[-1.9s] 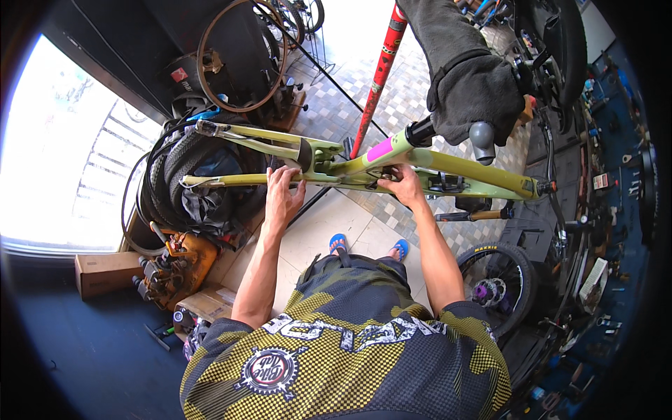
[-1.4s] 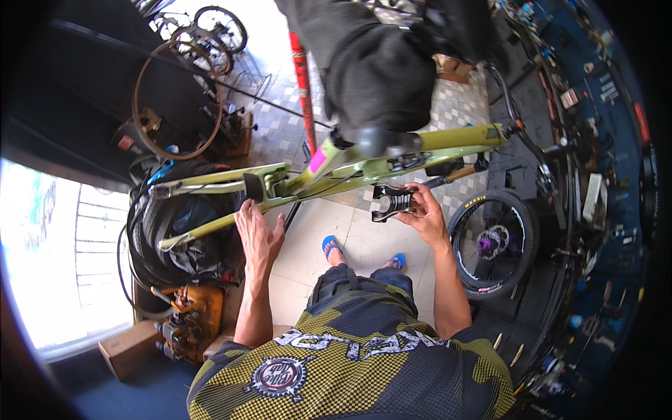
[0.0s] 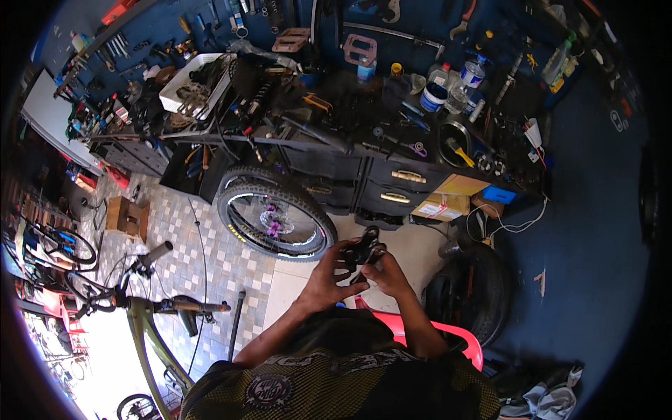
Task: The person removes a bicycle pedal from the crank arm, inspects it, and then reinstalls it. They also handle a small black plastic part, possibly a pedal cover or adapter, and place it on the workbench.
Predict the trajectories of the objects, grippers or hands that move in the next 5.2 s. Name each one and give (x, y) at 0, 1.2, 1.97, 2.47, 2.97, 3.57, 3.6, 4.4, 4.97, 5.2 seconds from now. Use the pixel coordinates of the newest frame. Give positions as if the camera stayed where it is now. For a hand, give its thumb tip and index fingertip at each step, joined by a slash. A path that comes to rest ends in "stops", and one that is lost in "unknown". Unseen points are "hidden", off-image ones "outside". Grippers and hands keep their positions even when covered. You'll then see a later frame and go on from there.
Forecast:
black and silver suspension rocker link: (362, 251) (445, 119) (364, 109) (353, 104) (366, 89) (393, 77) (395, 76) (406, 65) (401, 65) (398, 67)
black U-shaped shock yoke: hidden (340, 123) (339, 137) (341, 126) (349, 121) (363, 121) (366, 123) (374, 115) (371, 117) (368, 118)
left hand: (366, 288)/(350, 241) (350, 125)/(346, 120) (350, 144)/(345, 127) (356, 132)/(348, 116) (370, 123)/(331, 116) (389, 132)/(384, 110) (390, 135)/(387, 110) (400, 126)/(394, 99) (396, 128)/(392, 103) (392, 128)/(388, 105)
right hand: (358, 268)/(359, 241) (458, 112)/(430, 112) (371, 93)/(345, 107) (364, 94)/(332, 103) (381, 83)/(339, 85) (415, 93)/(372, 68) (418, 97)/(375, 69) (430, 86)/(387, 58) (428, 87)/(384, 55) (424, 88)/(378, 57)

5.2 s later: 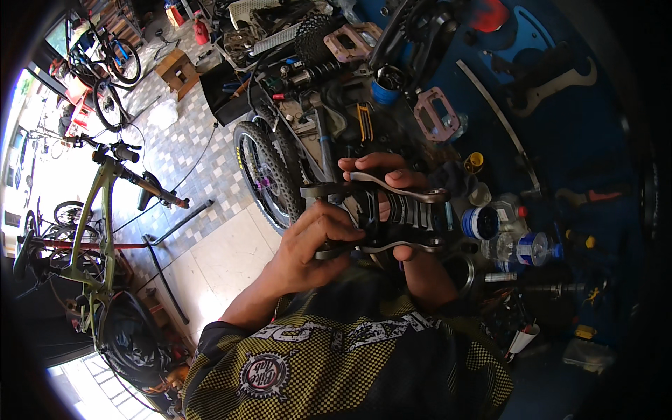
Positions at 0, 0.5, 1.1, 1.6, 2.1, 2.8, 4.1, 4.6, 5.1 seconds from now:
black and silver suspension rocker link: (405, 214) (479, 208) (486, 232) (468, 218) (329, 211) (295, 194) (314, 168) (309, 165) (294, 161)
black U-shaped shock yoke: (342, 212) (313, 203) (345, 177) (349, 175) stops
left hand: (345, 252)/(356, 234) (320, 232)/(321, 219) (344, 191)/(346, 179) (353, 186)/(355, 168) (325, 199)/(332, 207) (293, 193)/(300, 187) (294, 178)/(312, 147) (288, 178)/(307, 143) (275, 174)/(303, 149)
right hand: (403, 271)/(393, 174) (486, 248)/(484, 167) (502, 243)/(486, 209) (490, 212)/(466, 190) (397, 194)/(400, 188) (421, 211)/(425, 207) (339, 207)/(335, 193) (335, 207)/(330, 188) (392, 175)/(393, 160)

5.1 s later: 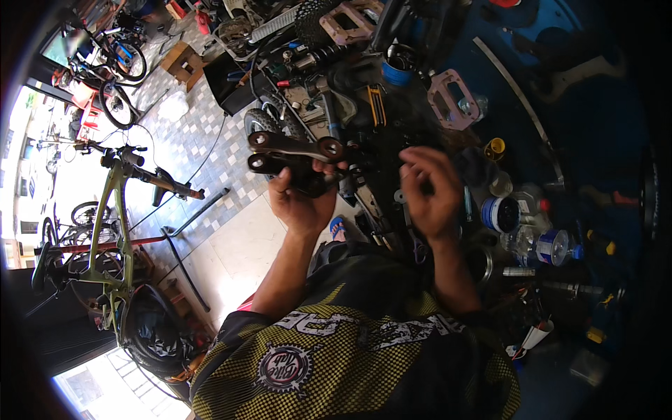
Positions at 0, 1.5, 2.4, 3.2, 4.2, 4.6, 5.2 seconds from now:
black and silver suspension rocker link: (295, 159) (327, 137) (341, 135) (334, 158) (328, 155) (343, 155) (368, 162)
left hand: (276, 174)/(304, 146) (320, 151)/(325, 136) (319, 151)/(331, 133) (334, 159)/(349, 143) (336, 162)/(347, 128) (354, 200)/(357, 125) (406, 154)/(410, 76)
right hand: (404, 169)/(405, 154) (363, 135)/(371, 121) (366, 139)/(369, 134) (368, 150)/(373, 135) (364, 157)/(370, 135) (379, 136)/(386, 116) (416, 121)/(418, 96)

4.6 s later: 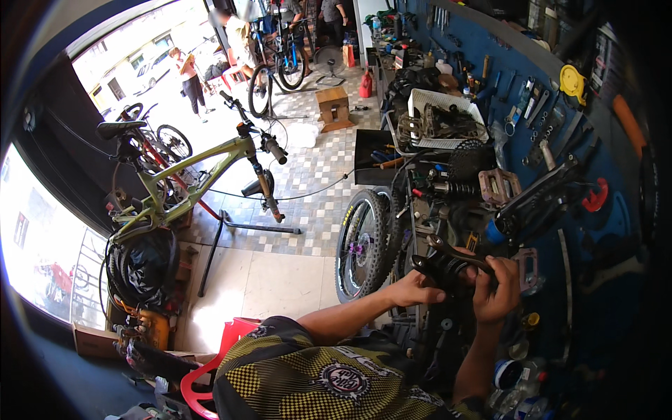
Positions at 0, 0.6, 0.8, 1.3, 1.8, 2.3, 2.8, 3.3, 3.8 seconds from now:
black and silver suspension rocker link: (452, 268) (473, 277) (479, 285) (470, 287) (461, 256) (454, 246) (449, 260) (457, 254) (431, 235)
left hand: (441, 298)/(465, 255) (493, 282)/(517, 243) (501, 275)/(520, 243) (499, 273)/(511, 249) (494, 230)/(495, 214) (486, 222)/(486, 200) (484, 246)/(496, 214) (486, 239)/(498, 210) (469, 209)/(470, 189)
right hand: (479, 268)/(489, 258) (507, 267)/(514, 255) (511, 265)/(519, 256) (501, 267)/(517, 256) (451, 299)/(482, 262) (457, 283)/(470, 259) (463, 291)/(472, 274) (463, 292)/(477, 265) (447, 285)/(458, 258)

